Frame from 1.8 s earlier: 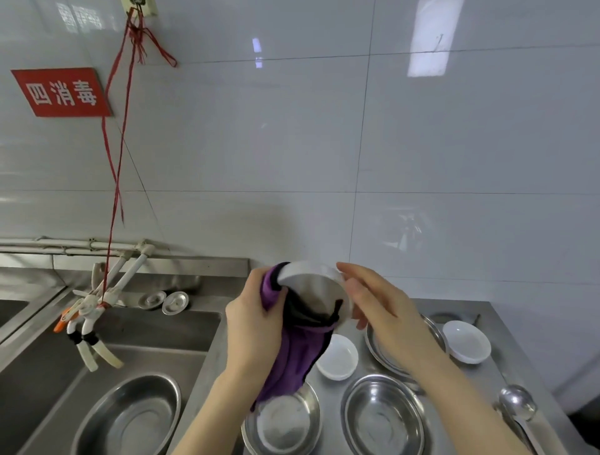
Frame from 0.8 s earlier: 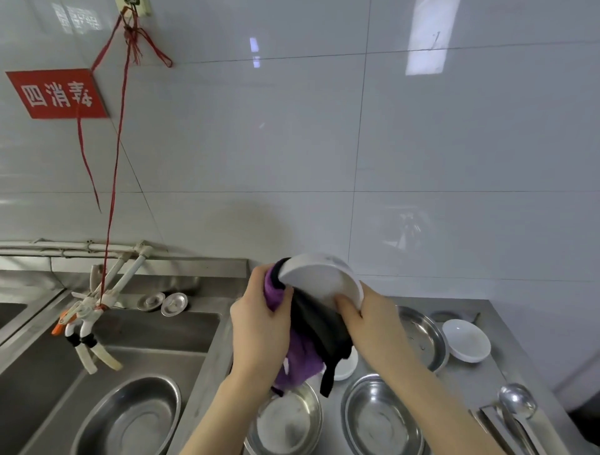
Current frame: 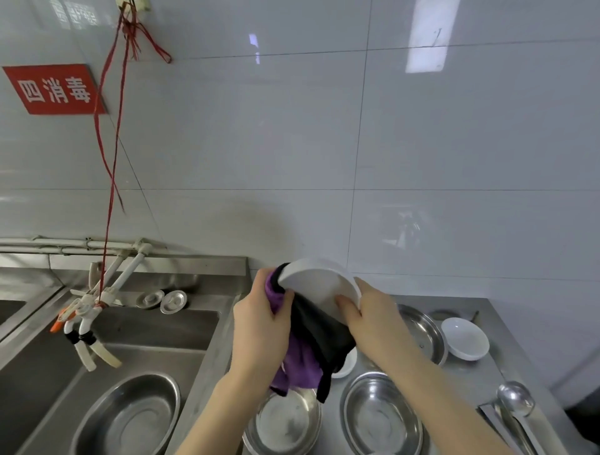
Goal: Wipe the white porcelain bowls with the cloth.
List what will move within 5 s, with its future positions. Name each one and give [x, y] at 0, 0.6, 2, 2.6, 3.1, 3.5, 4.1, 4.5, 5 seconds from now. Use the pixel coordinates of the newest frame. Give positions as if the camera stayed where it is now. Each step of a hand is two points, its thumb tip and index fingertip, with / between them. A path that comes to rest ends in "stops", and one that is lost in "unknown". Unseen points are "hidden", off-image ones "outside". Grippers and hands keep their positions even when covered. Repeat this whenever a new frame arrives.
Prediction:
purple and dark gray cloth: [307, 338] [304, 342] [315, 348] [317, 350] [337, 322] [324, 355] [336, 324] [287, 369] [182, 373]
white porcelain bowl: [320, 290] [323, 298] [334, 297] [339, 292] [355, 286] [354, 286] [348, 270] [307, 287] [208, 281]
left hand: [290, 290]/[294, 277] [287, 294]/[297, 275] [317, 263]/[329, 236] [304, 265]/[317, 237] [332, 305]/[338, 261] [335, 271]/[354, 245] [340, 295]/[326, 245] [290, 265]/[294, 221] [185, 297]/[177, 250]
right hand: [339, 290]/[339, 289] [335, 292]/[329, 309] [332, 300]/[323, 292] [351, 278]/[332, 269] [379, 275]/[343, 262] [352, 296]/[333, 284] [378, 277]/[342, 266] [307, 288]/[294, 290] [217, 272]/[195, 265]

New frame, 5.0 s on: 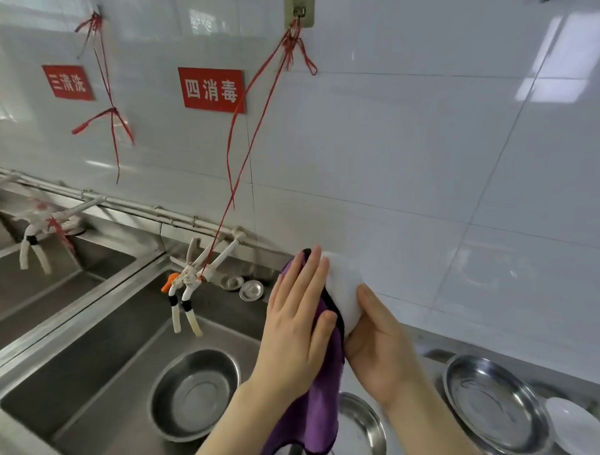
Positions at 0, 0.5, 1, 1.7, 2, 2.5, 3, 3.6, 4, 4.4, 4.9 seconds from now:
purple and dark gray cloth: [317, 380] [270, 350] [267, 383] [274, 411] [273, 410] [289, 391] [293, 383] [300, 364] [317, 343] [319, 350] [298, 378]
white porcelain bowl: [337, 293] [299, 307] [334, 342] [348, 367] [347, 373] stops
white porcelain bowl: hidden [391, 348] [391, 348] [391, 348] [391, 348] [391, 348] [387, 348] [333, 341] [331, 332] [341, 309] [344, 349]
left hand: [324, 305]/[323, 257] [271, 272]/[291, 264] [277, 316]/[282, 314] [283, 370]/[276, 345] [276, 365]/[275, 352] [310, 331]/[305, 329] [313, 328]/[310, 323] [311, 323]/[312, 306] [315, 338]/[324, 331] [326, 324]/[329, 316] [319, 340]/[334, 336]
right hand: [356, 288]/[329, 273] [304, 296]/[288, 289] [326, 349]/[323, 339] [345, 380]/[336, 373] [345, 373]/[346, 367] [399, 357]/[409, 353] [407, 349]/[410, 350] [352, 348]/[352, 340] [348, 334]/[350, 333] [365, 325]/[370, 308] [370, 362]/[355, 337]

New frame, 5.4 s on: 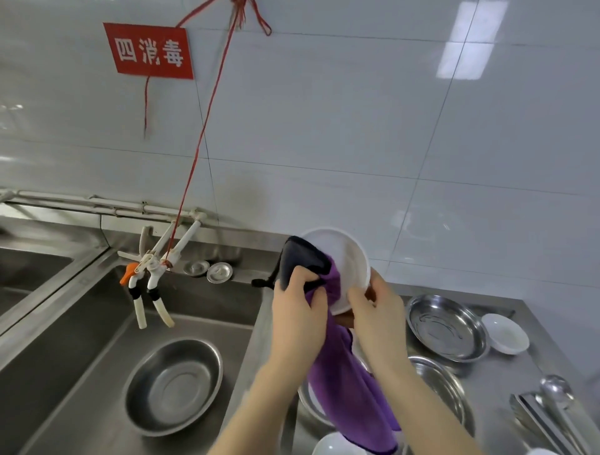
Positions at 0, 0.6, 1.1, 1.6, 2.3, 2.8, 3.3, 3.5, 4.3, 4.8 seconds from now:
purple and dark gray cloth: [333, 342] [315, 296] [313, 319] [329, 324] [323, 332] [325, 312] [309, 342] [328, 297] stops
white porcelain bowl: [330, 270] [317, 251] [348, 291] [346, 268] [353, 282] [334, 276] [349, 311] [347, 287] [340, 272] [353, 277]
left hand: [320, 286]/[324, 276] [306, 265]/[313, 252] [327, 287]/[340, 279] [320, 268]/[331, 258] [330, 280]/[340, 272] [314, 284]/[324, 259] [327, 295]/[351, 286] [322, 287]/[337, 266] [321, 279]/[327, 258] [330, 271]/[343, 255]
right hand: [349, 287]/[339, 277] [329, 269]/[339, 246] [373, 273]/[354, 254] [378, 278]/[354, 234] [389, 285]/[358, 265] [343, 288]/[358, 252] [382, 300]/[348, 275] [380, 286]/[365, 257] [349, 295]/[363, 255] [386, 270]/[359, 246]

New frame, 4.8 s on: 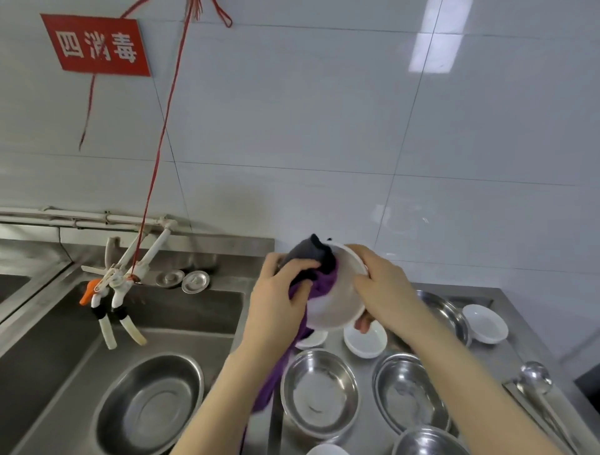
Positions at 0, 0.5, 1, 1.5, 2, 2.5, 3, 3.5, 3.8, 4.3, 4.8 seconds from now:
purple and dark gray cloth: [302, 305] [318, 365] [320, 342] [309, 328] [305, 385] [315, 376] [311, 356] [309, 370] [310, 394] [303, 381] [288, 365]
white porcelain bowl: [329, 285] [347, 310] [328, 296] [330, 301] [349, 330] [343, 341] [331, 312] [327, 326] [347, 356] [341, 344] [311, 312]
left hand: [304, 280]/[318, 262] [327, 302]/[342, 285] [311, 303]/[318, 284] [306, 302]/[314, 283] [318, 317]/[338, 304] [314, 328]/[334, 315] [305, 316]/[318, 298] [303, 329]/[317, 311] [317, 341]/[338, 330] [309, 331]/[329, 321] [290, 312]/[305, 297]
right hand: [363, 276]/[334, 252] [382, 291]/[338, 278] [357, 309]/[346, 277] [343, 313]/[349, 278] [374, 308]/[339, 277] [380, 326]/[343, 311] [368, 323]/[345, 279] [348, 326]/[343, 302] [364, 324]/[337, 326] [372, 318]/[348, 314] [318, 357]/[325, 345]

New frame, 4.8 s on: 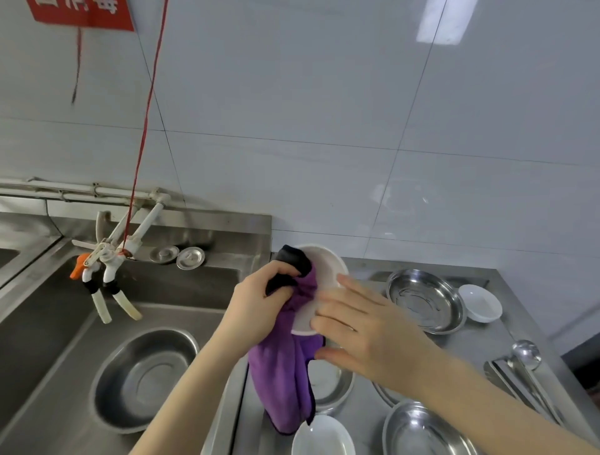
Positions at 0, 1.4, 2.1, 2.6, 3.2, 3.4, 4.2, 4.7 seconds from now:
purple and dark gray cloth: [284, 342] [318, 307] [335, 296] [341, 290] [337, 302] [330, 310] [327, 330] [321, 341]
white porcelain bowl: [309, 289] [354, 248] hidden hidden [361, 253] [363, 268] [353, 270] [350, 266]
left hand: [287, 289]/[303, 274] [343, 253]/[335, 223] [337, 239]/[351, 204] [358, 264]/[369, 218] [340, 271]/[343, 221] [324, 254]/[335, 217] [318, 240]/[335, 209] [308, 249]/[319, 216]
right hand: [315, 335]/[323, 323] [358, 238]/[339, 222] [343, 251]/[326, 237] [368, 243]/[345, 228] [394, 244]/[355, 233] [397, 257]/[362, 245] [364, 259]/[346, 238] [373, 249]/[345, 236]

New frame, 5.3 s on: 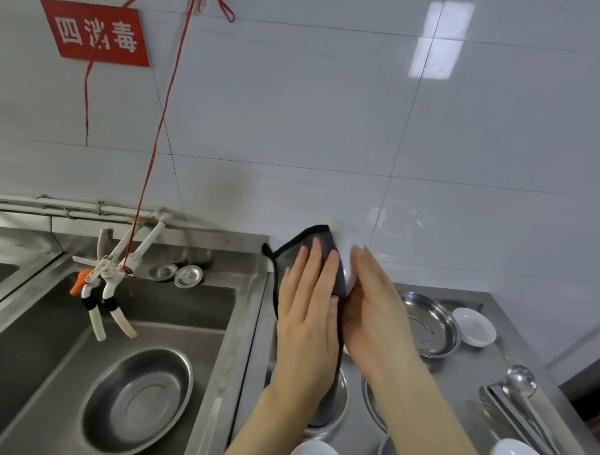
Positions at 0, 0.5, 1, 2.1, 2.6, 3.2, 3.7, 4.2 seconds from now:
purple and dark gray cloth: [314, 314] [303, 351] [279, 358] [272, 298] [281, 307] [284, 321] [272, 317] [296, 349]
white porcelain bowl: [339, 263] [330, 295] [291, 288] [328, 292] [327, 298] stops
white porcelain bowl: [355, 340] [355, 340] [355, 340] [355, 340] [355, 340] [356, 338] [341, 322] [327, 325]
left hand: [330, 288]/[332, 248] [309, 276]/[323, 243] [252, 267]/[265, 248] [274, 265]/[278, 256] [290, 285]/[294, 275] [297, 304]/[300, 293] [272, 294]/[269, 282] [316, 272]/[315, 256]
right hand: [349, 251]/[336, 241] [327, 279]/[309, 264] [308, 286]/[290, 272] [329, 304]/[320, 297] [333, 310]/[328, 301] [369, 350]/[375, 343] [355, 338]/[362, 317] [342, 344]/[343, 314]

